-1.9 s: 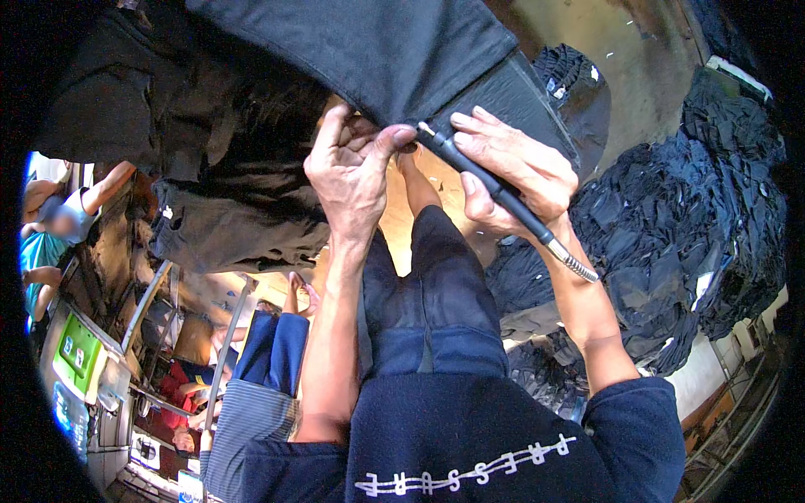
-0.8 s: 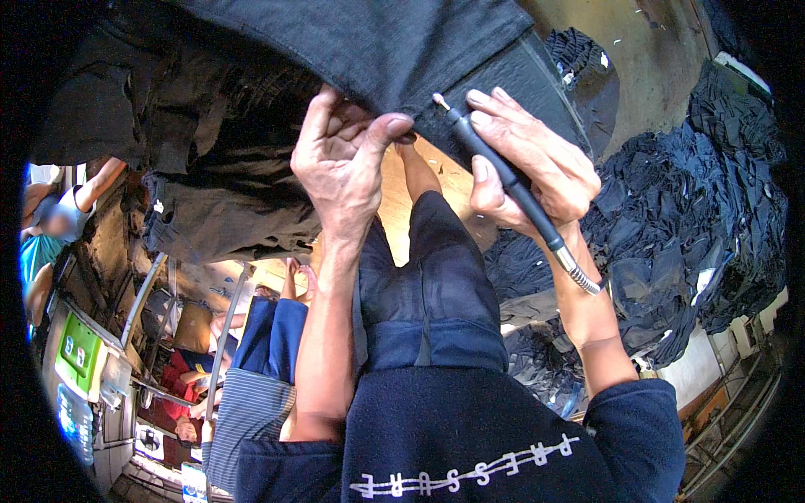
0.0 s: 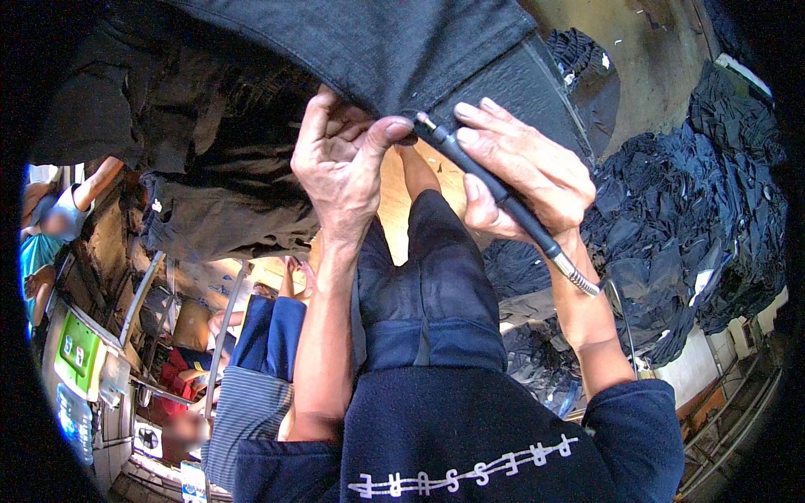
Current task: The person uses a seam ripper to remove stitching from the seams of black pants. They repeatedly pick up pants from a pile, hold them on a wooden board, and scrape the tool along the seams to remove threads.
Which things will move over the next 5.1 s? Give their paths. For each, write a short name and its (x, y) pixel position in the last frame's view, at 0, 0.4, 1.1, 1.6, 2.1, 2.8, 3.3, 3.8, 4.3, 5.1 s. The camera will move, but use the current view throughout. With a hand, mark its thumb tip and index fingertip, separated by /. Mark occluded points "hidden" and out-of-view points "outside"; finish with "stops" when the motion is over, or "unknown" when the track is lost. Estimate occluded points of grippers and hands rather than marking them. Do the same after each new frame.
black pen-shaped rotary seam tool: (501, 194) (508, 188) (515, 179) (521, 175) (534, 166) (547, 152) (549, 152) (527, 168) (563, 146) (611, 193)
black pants: (371, 48) (370, 47) (367, 47) (367, 52) (361, 45) (357, 40) (363, 43) (365, 47) (363, 37) (404, 17)
left hand: (403, 120)/(353, 79) (399, 121)/(360, 94) (380, 108)/(369, 104) (376, 112)/(365, 107) (372, 114)/(358, 92) (372, 111)/(359, 99) (373, 119)/(356, 93) (381, 117)/(369, 110) (376, 118)/(372, 117) outside
right hand: (473, 166)/(466, 136) (479, 159)/(478, 126) (489, 153)/(485, 113) (496, 149)/(494, 108) (509, 136)/(510, 100) (523, 121)/(531, 83) (531, 121)/(537, 82) (503, 140)/(503, 102) (562, 143)/(546, 80) (582, 157)/(600, 154)

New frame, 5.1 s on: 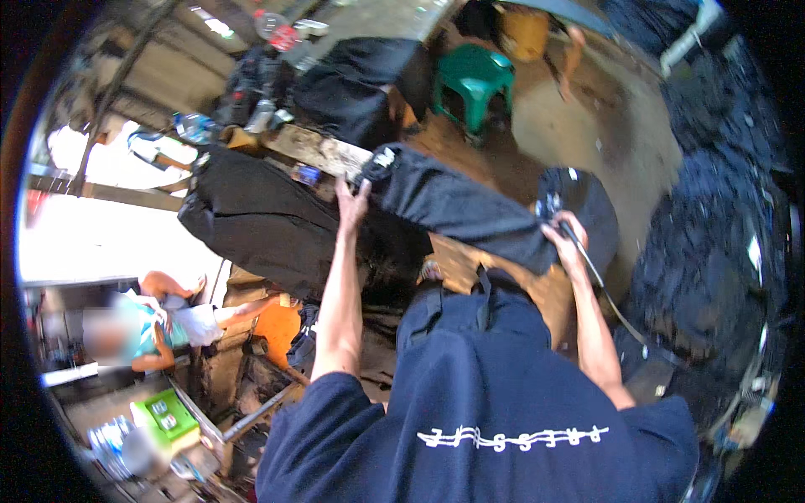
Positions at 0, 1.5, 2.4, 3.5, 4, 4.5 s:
black pen-shaped rotary seam tool: (572, 238) (510, 221) (435, 220) stops
black pants: (453, 207) (441, 203) (421, 187) stops
left hand: (368, 181)/(346, 171) (412, 192)/(386, 185) (407, 222)/(380, 205) stops
right hand: (546, 231)/(555, 224) (484, 215)/(488, 206) (422, 217)/(416, 207) (420, 219)/(415, 208) (420, 217)/(416, 207) (421, 213)/(417, 202)

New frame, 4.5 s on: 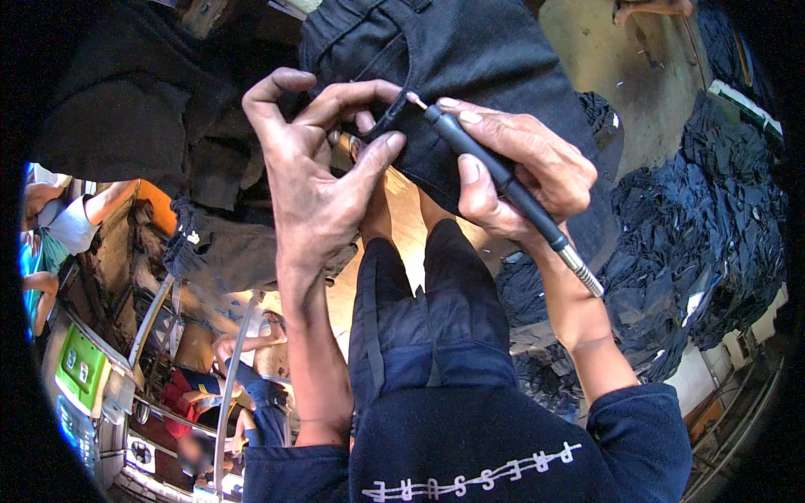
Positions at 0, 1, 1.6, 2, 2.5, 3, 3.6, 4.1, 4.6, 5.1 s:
black pen-shaped rotary seam tool: (502, 179) (510, 174) (510, 149) (591, 270) (587, 256) (592, 254) (572, 284) (570, 284) (575, 278) (579, 275)
black pants: (478, 73) (479, 71) (490, 61) (495, 94) (519, 130) (503, 137) (493, 160) (494, 167) (498, 172) (493, 167)
left hand: (398, 138)/(318, 75) (404, 156)/(321, 100) (403, 150)/(386, 73) (368, 56)/outside (462, 105)/(466, 28) (535, 228)/(491, 193) (511, 228)/(464, 191) stops
right hand: (467, 148)/(469, 112) (473, 148)/(485, 114) (466, 119)/(478, 85) (568, 226)/(581, 210) (562, 227)/(572, 207) (581, 230)/(591, 207) (559, 268)/(560, 252) (559, 267)/(560, 251) (562, 260)/(566, 247) (567, 254)/(573, 240)

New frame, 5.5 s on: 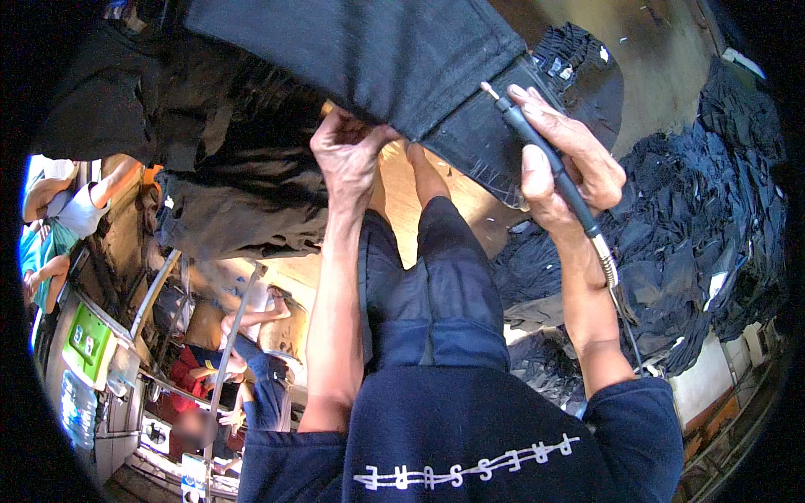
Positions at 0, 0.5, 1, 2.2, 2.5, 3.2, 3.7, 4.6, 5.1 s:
black pen-shaped rotary seam tool: (557, 170) (507, 189) (516, 184) (535, 168) (540, 162) (543, 158) (533, 172) (529, 90) (564, 160)
black pants: (371, 57) (375, 63) (374, 63) (369, 56) (370, 55) (369, 58) (371, 59) outside (360, 4)
left hand: (395, 123)/(372, 109) (398, 119)/(375, 100) (396, 120)/(376, 99) (393, 123)/(375, 100) (393, 124)/(375, 98) (395, 125)/(374, 99) (395, 125)/(374, 99) (219, 74)/(166, 70) outside
right hand: (518, 142)/(518, 107) (484, 171)/(473, 140) (494, 161)/(487, 130) (514, 141)/(516, 109) (520, 136)/(524, 101) (524, 131)/(529, 97) (515, 146)/(514, 109) (505, 39)/(536, 28) (565, 117)/(583, 113)

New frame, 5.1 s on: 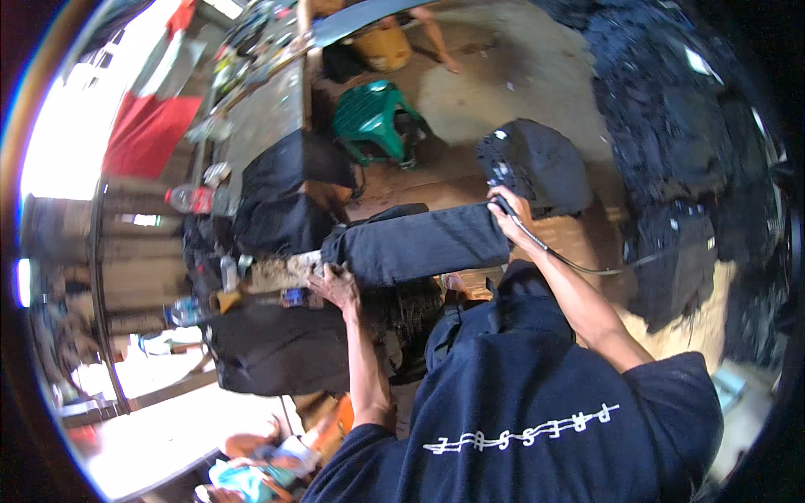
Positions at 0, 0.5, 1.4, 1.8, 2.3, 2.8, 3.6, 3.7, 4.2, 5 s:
black pen-shaped rotary seam tool: (511, 214) (542, 212) (602, 263) (567, 292) (593, 290) (602, 234) (566, 179) (573, 186) (521, 272) (455, 226)
black pants: (409, 246) (445, 238) (490, 306) (448, 444) (431, 439) (415, 338) stops
black pants with white logo: (538, 166) (538, 166) (538, 166) (538, 166) (538, 166) (538, 166) (541, 174) (540, 171) (503, 228) (425, 245)
left hand: (345, 260)/(321, 265) (360, 250)/(351, 253) (486, 319)/(472, 309) (490, 414)/(485, 414) (380, 449)/(374, 449) (518, 350)/(502, 337) (450, 215)/(439, 196) (488, 191)/(465, 165) (476, 200)/(488, 184) (380, 262)/(352, 247)
right hand: (492, 205)/(492, 196) (528, 198)/(528, 189) (585, 264)/(583, 256) (544, 299)/(542, 292) (569, 292)/(567, 284) (579, 224)/(582, 218) (546, 173)/(552, 160) (554, 181)/(561, 168) (506, 266)/(514, 253) (435, 240)/(433, 218)

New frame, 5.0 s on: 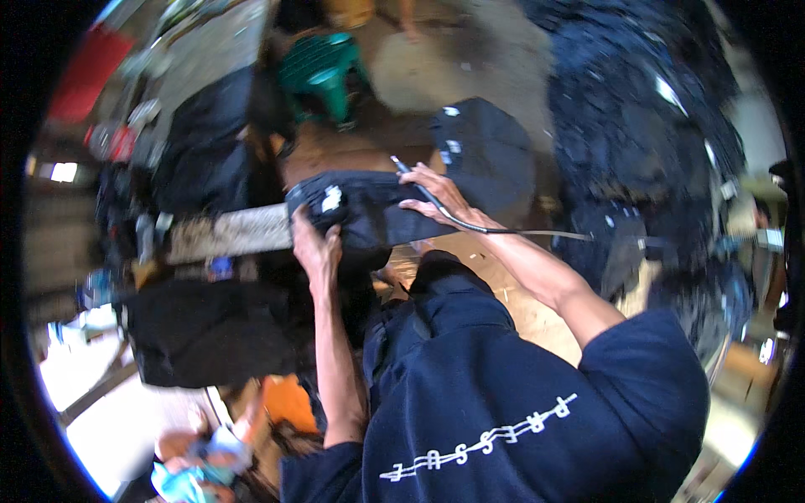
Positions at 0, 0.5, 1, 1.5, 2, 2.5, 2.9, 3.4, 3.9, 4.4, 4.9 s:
black pen-shaped rotary seam tool: (428, 192) (423, 179) (386, 203) (364, 220) (365, 219) (368, 217) (370, 216) (369, 213) (369, 208) (372, 206) (372, 201)
black pants with white logo: (377, 211) (378, 211) (369, 213) (368, 200) (367, 198) (364, 197) (364, 196) (364, 197) (365, 197) (363, 201) (366, 209)
left hand: (331, 227)/(300, 208) (349, 216)/(321, 207) (339, 224)/(299, 208) (335, 227)/(297, 206) (336, 225)/(297, 208) (338, 224)/(297, 209) (337, 223)/(295, 211) (338, 226)/(294, 211) (336, 231)/(295, 213) (339, 225)/(295, 212) (341, 225)/(298, 211)
right hand: (403, 206)/(404, 181) (395, 178)/(393, 171) (373, 203)/(366, 186) (353, 221)/(340, 212) (353, 220)/(340, 210) (356, 220)/(342, 210) (356, 217)/(344, 207) (354, 214)/(345, 203) (355, 209)/(344, 198) (360, 204)/(348, 195) (357, 200)/(348, 191)

